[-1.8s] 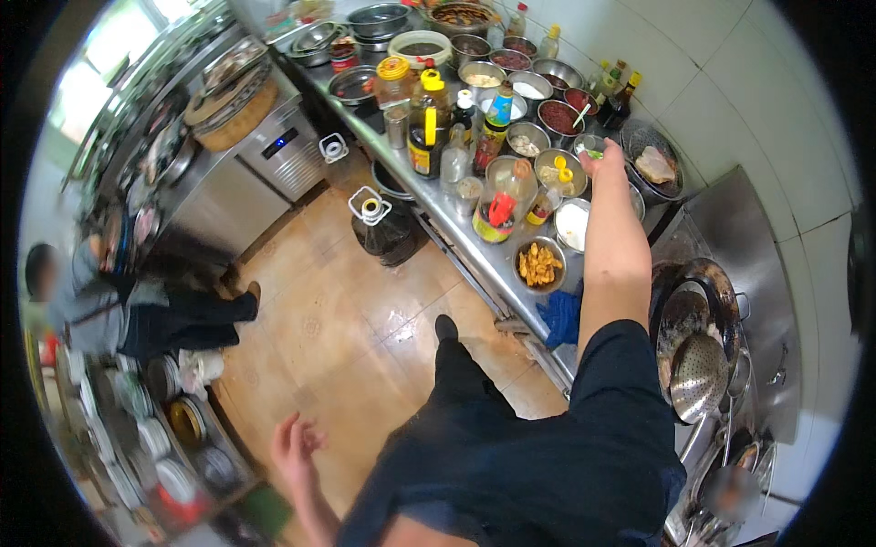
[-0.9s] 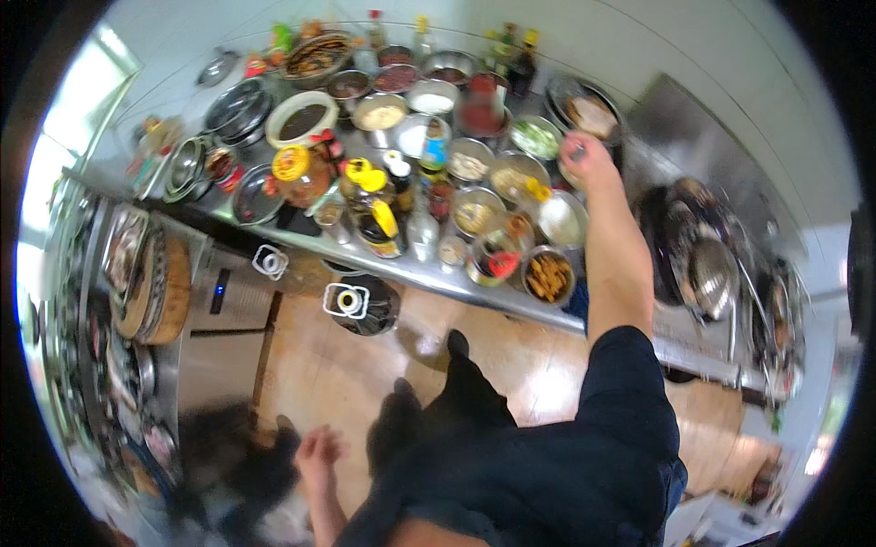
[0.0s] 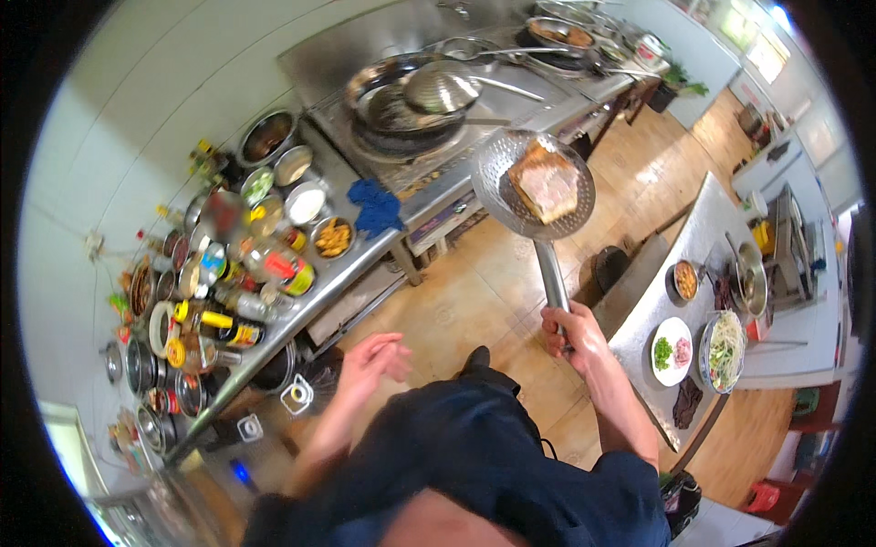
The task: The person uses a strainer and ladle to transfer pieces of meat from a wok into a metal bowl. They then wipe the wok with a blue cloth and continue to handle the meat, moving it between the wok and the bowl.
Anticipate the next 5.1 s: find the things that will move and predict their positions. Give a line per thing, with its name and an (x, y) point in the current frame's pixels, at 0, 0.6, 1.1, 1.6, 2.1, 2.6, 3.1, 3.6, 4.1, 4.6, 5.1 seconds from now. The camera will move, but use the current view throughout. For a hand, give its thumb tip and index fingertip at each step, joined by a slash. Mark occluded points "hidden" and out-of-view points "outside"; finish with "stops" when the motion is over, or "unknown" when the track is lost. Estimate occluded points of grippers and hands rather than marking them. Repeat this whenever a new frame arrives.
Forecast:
silver perforated strainer: (532, 183) (641, 162) (662, 102) (587, 20) outside (548, 26) (570, 77) (563, 83) (547, 91) (524, 91) (522, 85)
large fried pork slab: (545, 182) (645, 168) (665, 113) (596, 23) (574, 36) stops
left hand: (392, 344)/(400, 337) (635, 229)/(631, 240) (657, 140)/(654, 141) (605, 54)/(598, 54) (568, 35)/(563, 35) (596, 50)/(599, 54) (607, 92)/(611, 96) (604, 97)/(608, 100) (587, 97)/(591, 101) (590, 116)/(583, 123) (609, 140)/(608, 146)
right hand: (547, 312)/(550, 315) (620, 241)/(621, 246) (666, 152)/(659, 156) (696, 124)/(692, 127) (671, 89)/(667, 92) (629, 68)/(627, 72) (607, 52)/(600, 46) (591, 43)/(584, 34) (610, 64)/(603, 60) (573, 33)/(570, 30) (588, 41)/(586, 44)

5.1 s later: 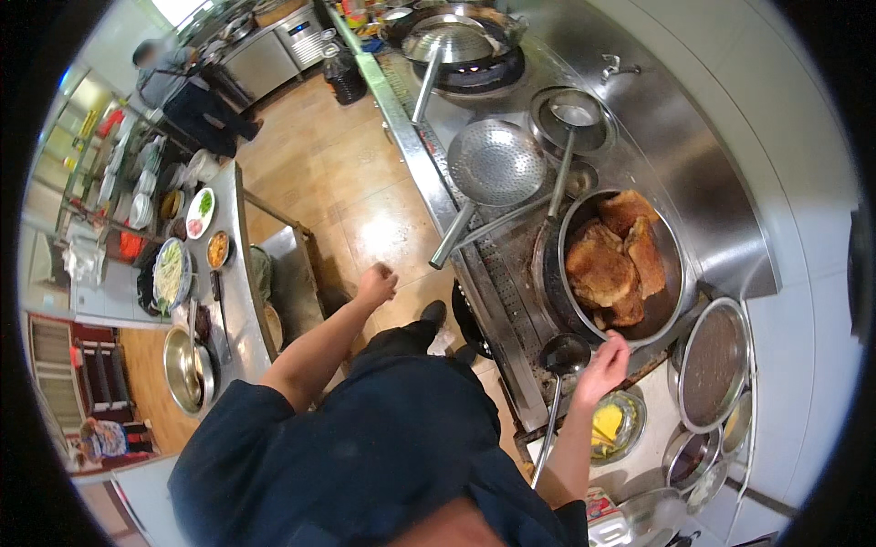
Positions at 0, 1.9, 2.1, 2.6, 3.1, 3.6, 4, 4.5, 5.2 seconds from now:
silver perforated strainer: (497, 163) (500, 162) (502, 144) (372, 11) (325, 1) outside outside stops
left hand: (395, 279)/(391, 276) (286, 249)/(290, 249) (287, 229)/(291, 228) (298, 127)/(309, 124) (285, 63)/(285, 65) (378, 4)/(373, 5) outside (340, 58)/(340, 61) (374, 59)/(393, 43)
right hand: (614, 342)/(609, 336) (467, 222)/(472, 229) (453, 218)/(458, 224) (304, 113)/(314, 106) (391, 166)/(391, 172) (362, 176)/(360, 182) (303, 142)/(303, 147) (271, 101)/(275, 106) (262, 120)/(266, 122)

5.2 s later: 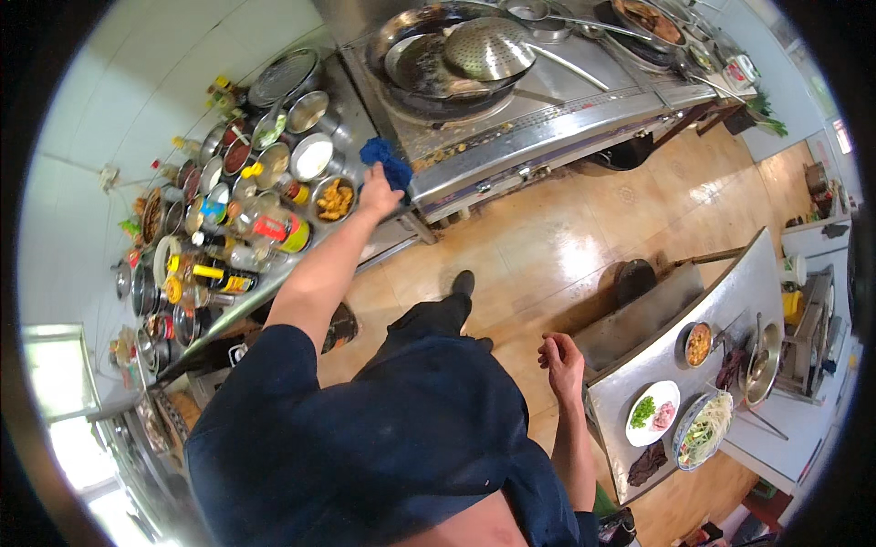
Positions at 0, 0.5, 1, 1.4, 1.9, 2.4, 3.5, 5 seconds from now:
blue cloth: (387, 161) (393, 198) (530, 275) (584, 327) (575, 343) (584, 277) (717, 117) (619, 34)
left hand: (398, 195)/(375, 164) (391, 195)/(387, 180) (518, 247)/(526, 238) (551, 299)/(570, 291) (574, 330)/(567, 336) (565, 302)/(556, 296) (703, 130)/(701, 139) (621, 44)/(612, 42)
right hand: (551, 341)/(545, 340) (556, 321)/(550, 319) (532, 308)/(555, 267) (592, 324)/(598, 292) (592, 347)/(606, 321) (570, 252)/(571, 240) (705, 94)/(690, 90) (592, 17)/(591, 24)

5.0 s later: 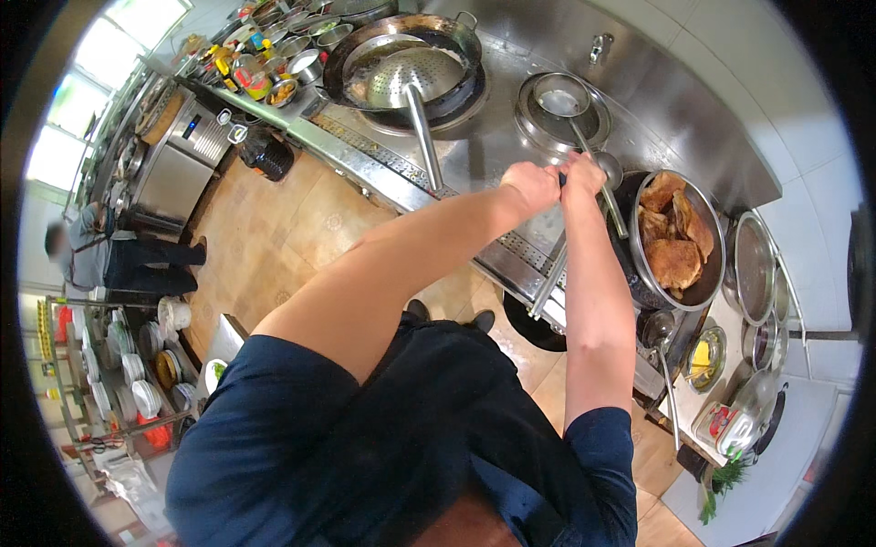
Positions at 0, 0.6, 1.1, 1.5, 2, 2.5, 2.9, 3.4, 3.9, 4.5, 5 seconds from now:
blue cloth: (561, 179) (566, 169) (574, 157) (535, 224) (394, 278) (308, 316) (314, 364) (359, 439) (361, 443) (351, 462) hidden
oil-stained perforated strainer: (407, 75) (407, 75) (407, 75) (407, 75) (407, 75) (407, 75) (420, 77) (407, 27) (416, 22) (406, 50) (327, 101)
left hand: (545, 189)/(541, 178) (556, 184)/(553, 172) (564, 172)/(553, 158) (537, 222)/(520, 222) (344, 275)/(369, 269) (286, 301)/(315, 291) (292, 349)/(317, 342) (335, 429)/(346, 428) (339, 435)/(345, 439) (349, 457)/(337, 463) (347, 247)/(385, 248)
right hand: (583, 150)/(570, 153) (584, 138)/(577, 144) (585, 115)/(573, 125) (544, 201)/(538, 195) (396, 273)/(382, 257) (436, 167)/(452, 143) (445, 158)/(459, 155) (445, 123)/(455, 124) (443, 120)/(455, 128) (446, 132)/(461, 135) (374, 251)/(388, 261)

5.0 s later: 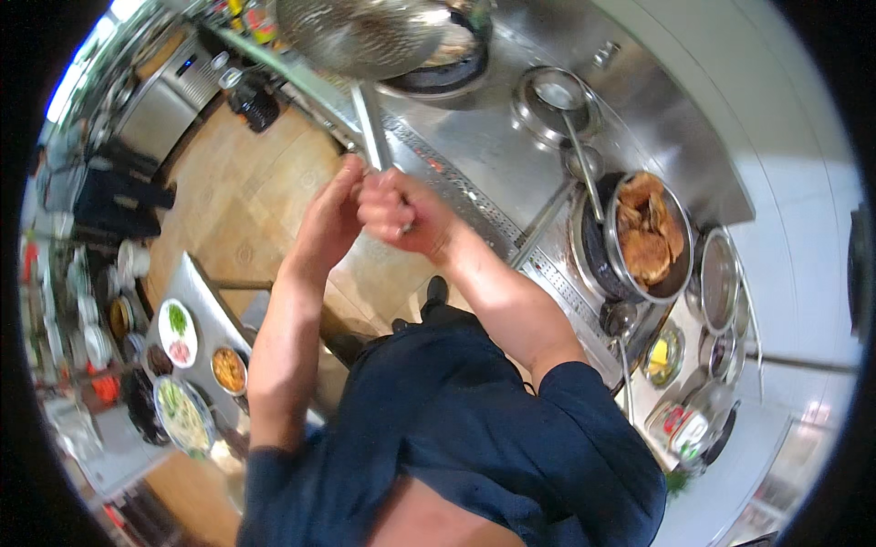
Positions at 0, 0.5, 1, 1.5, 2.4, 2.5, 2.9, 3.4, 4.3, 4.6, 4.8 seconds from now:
oil-stained perforated strainer: (363, 33) (445, 43) (514, 87) (447, 38) (386, 20) (372, 16) (347, 8) (371, 19) (404, 18) (385, 27) (381, 29)
long steel ladle: (617, 319) (617, 319) (617, 319) (620, 327) (504, 30) (469, 23) (425, 34) (426, 41) (438, 42) (443, 37) (435, 32)
left hand: (348, 171)/(383, 181) (413, 146)/(421, 160) (456, 166)/(447, 175) (450, 139)/(430, 147) (392, 105)/(382, 108) (382, 105)/(375, 108) (368, 100)/(362, 105) (392, 105)/(387, 110) (434, 92)/(435, 97) (429, 82)/(426, 86) (427, 78)/(422, 81)
right hand: (379, 175)/(390, 188) (491, 247)/(477, 258) (614, 417)/(624, 417) (607, 416)/(609, 426) (504, 141)/(502, 137) (483, 116)/(485, 112) (488, 96)/(488, 77) (508, 81)/(496, 62) (528, 95)/(518, 74) (526, 95)/(519, 74) (524, 88)/(515, 67)

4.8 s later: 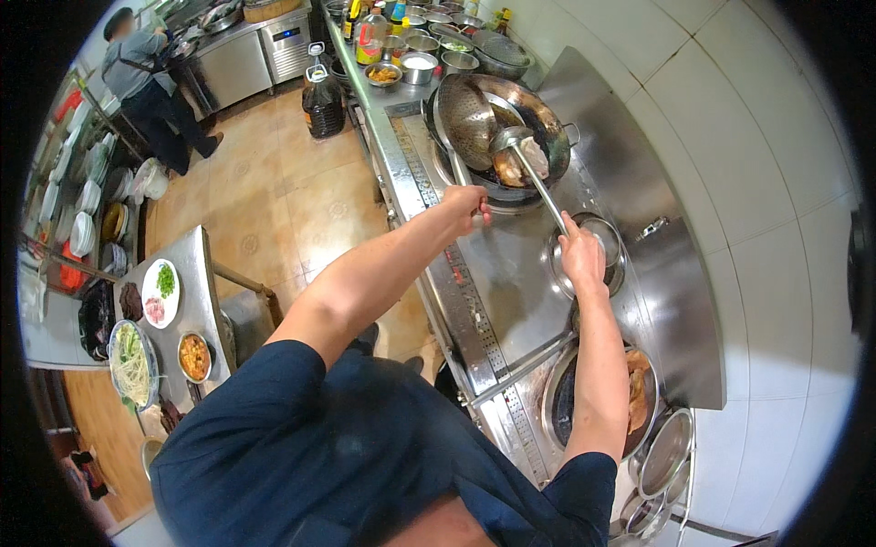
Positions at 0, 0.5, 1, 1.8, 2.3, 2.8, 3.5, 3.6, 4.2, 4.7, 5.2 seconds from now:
oil-stained perforated strainer: (465, 122) (472, 112) (488, 130) (481, 132) (484, 133) (485, 124) (474, 114) (473, 114) (476, 106) (466, 105) (475, 113)
long steel ladle: (511, 141) (522, 141) (523, 143) (532, 146) (516, 134) (512, 151) (513, 165) (514, 165) (518, 160) (521, 163) (523, 139)
square browned pork piece: (520, 163) (515, 166) (513, 164) (503, 152) (482, 139) (487, 139) (516, 143) (517, 143) (513, 138) (516, 141) (519, 121)
left hand: (486, 196)/(480, 197) (480, 197)/(477, 204) (499, 211)/(501, 213) (476, 202)/(460, 205) (469, 207)/(456, 207) (471, 211)/(464, 213) (451, 202)/(442, 204) (451, 202)/(441, 204) (444, 201)/(437, 202) (443, 204)/(437, 206) (456, 198)/(449, 200)
right hand: (567, 240)/(567, 216) (588, 240)/(586, 215) (584, 244)/(584, 220) (533, 250)/(532, 242) (509, 246)/(500, 244) (497, 247)/(491, 249) (522, 255)/(505, 243) (523, 257)/(506, 244) (527, 246)/(509, 237) (524, 235)/(510, 228) (523, 231)/(504, 222)

